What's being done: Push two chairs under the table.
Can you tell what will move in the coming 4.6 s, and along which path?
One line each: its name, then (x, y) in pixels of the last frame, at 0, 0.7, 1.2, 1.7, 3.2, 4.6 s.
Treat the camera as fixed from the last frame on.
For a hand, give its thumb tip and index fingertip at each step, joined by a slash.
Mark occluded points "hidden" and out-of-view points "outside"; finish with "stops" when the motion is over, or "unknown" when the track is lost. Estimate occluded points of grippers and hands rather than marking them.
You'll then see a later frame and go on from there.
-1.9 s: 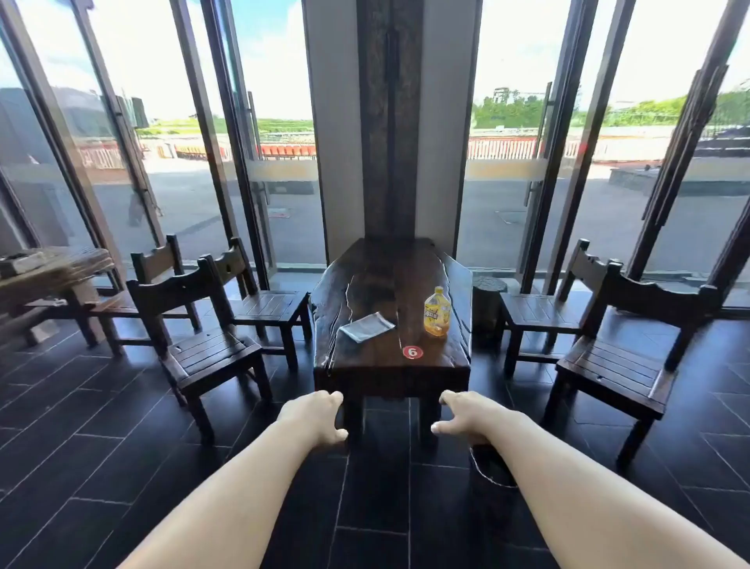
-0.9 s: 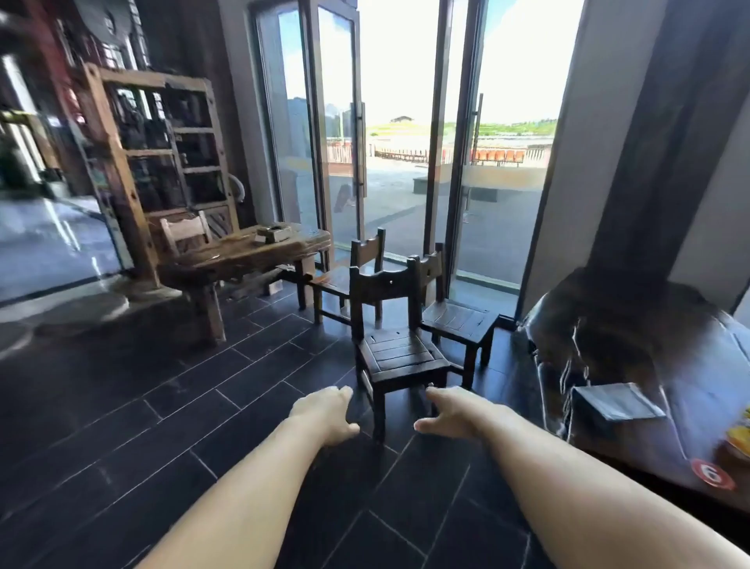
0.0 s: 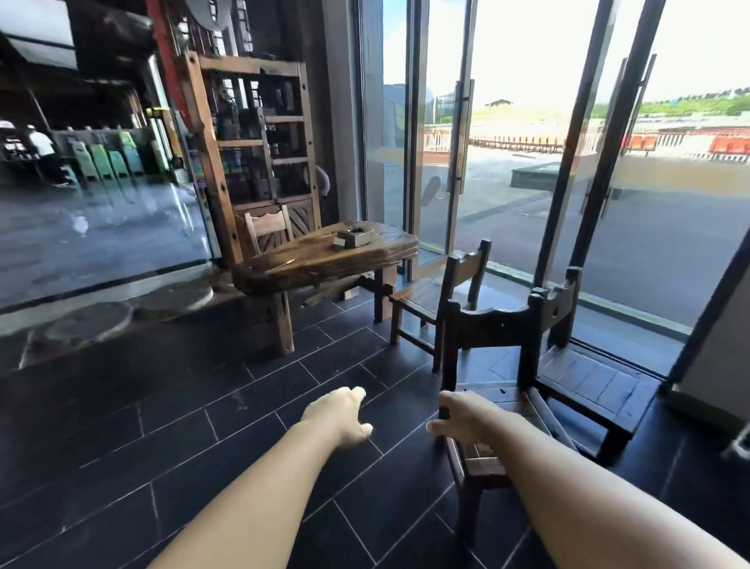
dark wooden chair: (504, 397) (504, 397) (504, 397) (504, 397) (504, 397) (493, 433)
left hand: (371, 423)/(362, 394) (359, 302)/(356, 294) (372, 266)/(372, 261) (400, 242)/(400, 240) (511, 253)/(525, 257) (498, 310)/(512, 319)
right hand: (426, 427)/(446, 418) (389, 306)/(401, 306) (398, 268)/(408, 269) (420, 245)/(429, 248) (515, 266)/(521, 277) (488, 312)/(476, 319)

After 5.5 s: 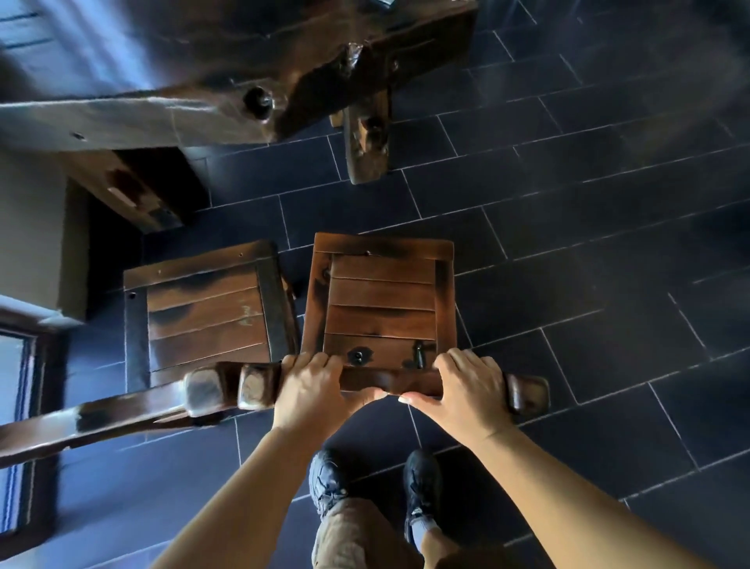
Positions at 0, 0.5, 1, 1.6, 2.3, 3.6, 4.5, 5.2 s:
dark wooden chair: (382, 323) (365, 304) (367, 300) (358, 265) (345, 212) (332, 175) (346, 196) (346, 196)
left hand: (376, 391)/(333, 383) (385, 361)/(338, 366) (384, 358)/(338, 365) (373, 302)/(327, 308) (355, 215)/(315, 228) (336, 148)/(303, 167) (315, 283)/(292, 245) (82, 363)/(69, 322)
right hand: (403, 394)/(443, 377) (405, 358)/(439, 335) (403, 353)/(437, 330) (388, 301)/(421, 281) (370, 214)/(399, 201) (349, 153)/(372, 143) (367, 248)/(372, 199) (138, 333)/(171, 285)

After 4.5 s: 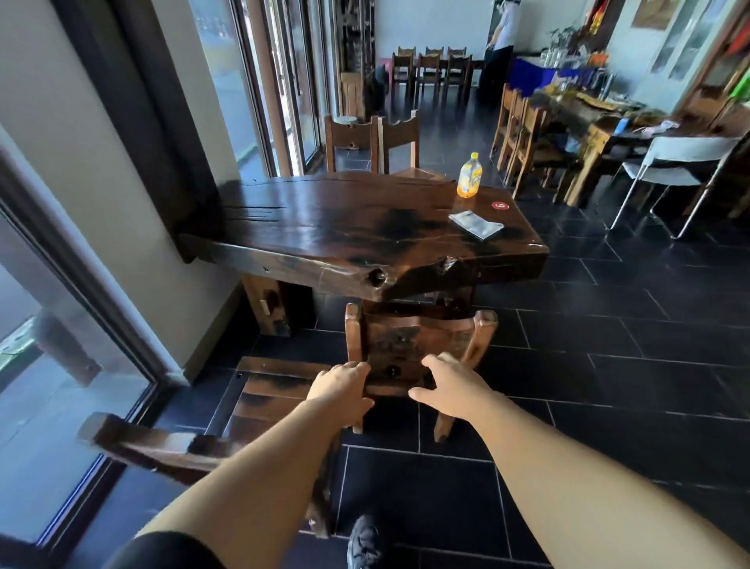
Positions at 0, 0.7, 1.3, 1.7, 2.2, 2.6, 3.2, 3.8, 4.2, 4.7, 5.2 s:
dark wooden chair: (252, 422) (252, 422) (252, 422) (263, 435) (266, 435) (266, 424) (276, 392) (288, 360) (291, 344) (295, 332) (294, 332)
left hand: (373, 401)/(367, 373) (230, 401)/(234, 376) (162, 415)/(170, 398) (174, 442)/(177, 427) (185, 452)/(176, 441) (191, 436)/(179, 430) (215, 394)/(204, 392) (245, 353)/(234, 351) (254, 331)/(243, 331) (260, 316)/(250, 318) (259, 315)/(251, 313)
right hand: (410, 389)/(424, 361) (267, 394)/(292, 373) (187, 423)/(220, 410) (196, 450)/(237, 442) (207, 452)/(243, 448) (212, 437)/(249, 433) (235, 396)/(269, 394) (262, 354)/(291, 353) (267, 332)/(296, 333) (274, 317)/(303, 319) (275, 318)/(297, 312)

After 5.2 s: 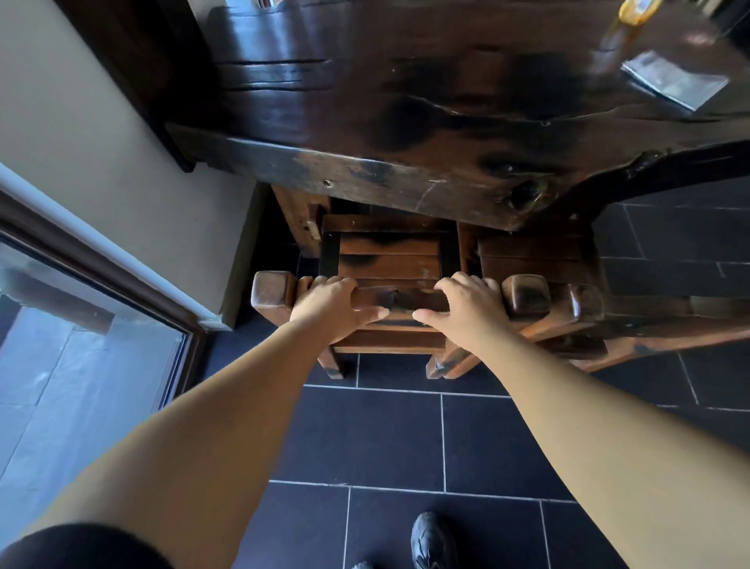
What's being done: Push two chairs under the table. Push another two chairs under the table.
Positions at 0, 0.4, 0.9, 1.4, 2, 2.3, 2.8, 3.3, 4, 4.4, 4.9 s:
dark wooden chair: (393, 287) (404, 304) stops
left hand: (388, 308)/(357, 293) (361, 366)/(357, 312) (404, 489)/(379, 411) outside outside outside outside outside outside outside outside
right hand: (413, 308)/(439, 286) (436, 363)/(455, 315) (512, 526)/(538, 421) outside outside outside outside outside outside outside outside

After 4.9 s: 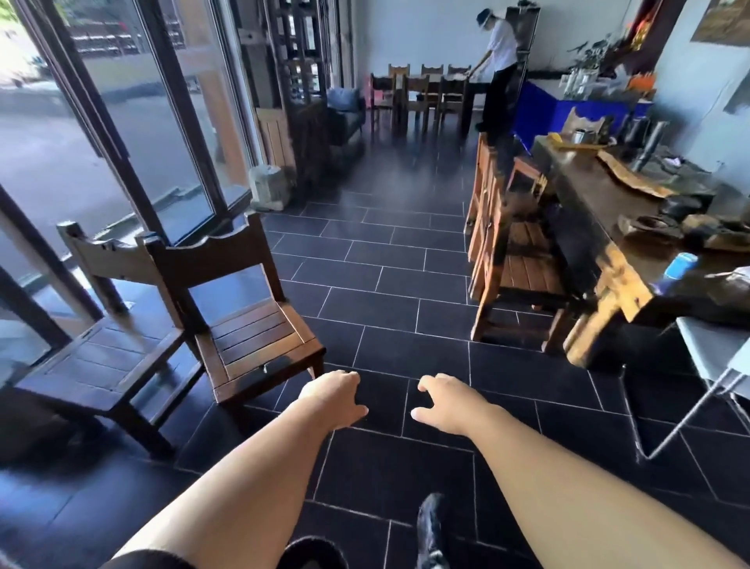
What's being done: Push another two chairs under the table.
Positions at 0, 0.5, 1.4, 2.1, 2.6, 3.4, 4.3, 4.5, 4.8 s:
left hand: (367, 406)/(354, 384) (380, 276)/(366, 270) (321, 199)/(310, 197) (272, 179)/(261, 181) (235, 179)/(224, 186) (181, 216)/(178, 224) (216, 235)/(236, 240) (220, 241)/(238, 241) (222, 244)/(239, 243)
right hand: (415, 409)/(422, 388) (408, 272)/(408, 264) (339, 197)/(341, 196) (283, 174)/(281, 174) (242, 175)/(238, 176) (168, 207)/(157, 217) (204, 237)/(194, 251) (204, 244)/(192, 257) (206, 245)/(193, 255)

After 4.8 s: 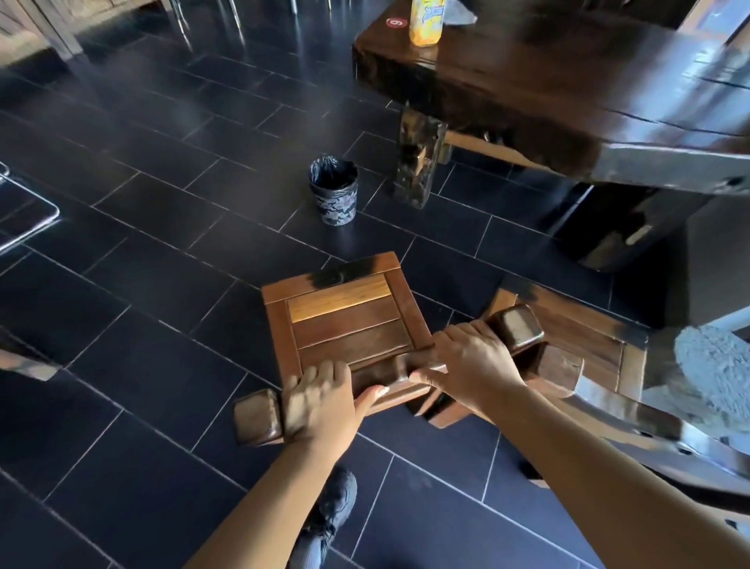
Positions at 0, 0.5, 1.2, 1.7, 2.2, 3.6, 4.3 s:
wooden chair with one pale slat: (352, 340) (364, 310) (381, 278) (372, 267) (369, 255) (421, 170) (452, 135)
left hand: (376, 390)/(335, 392) (365, 344)/(326, 339) (365, 295)/(329, 284) (359, 286)/(327, 273) (358, 280)/(324, 273) (415, 181)/(393, 177) (453, 144)/(429, 142)
right hand: (414, 376)/(440, 352) (400, 353)/(430, 342) (388, 304)/(419, 312) (384, 293)/(412, 303) (383, 296)/(410, 300) (434, 194)/(458, 209) (470, 150)/(489, 164)

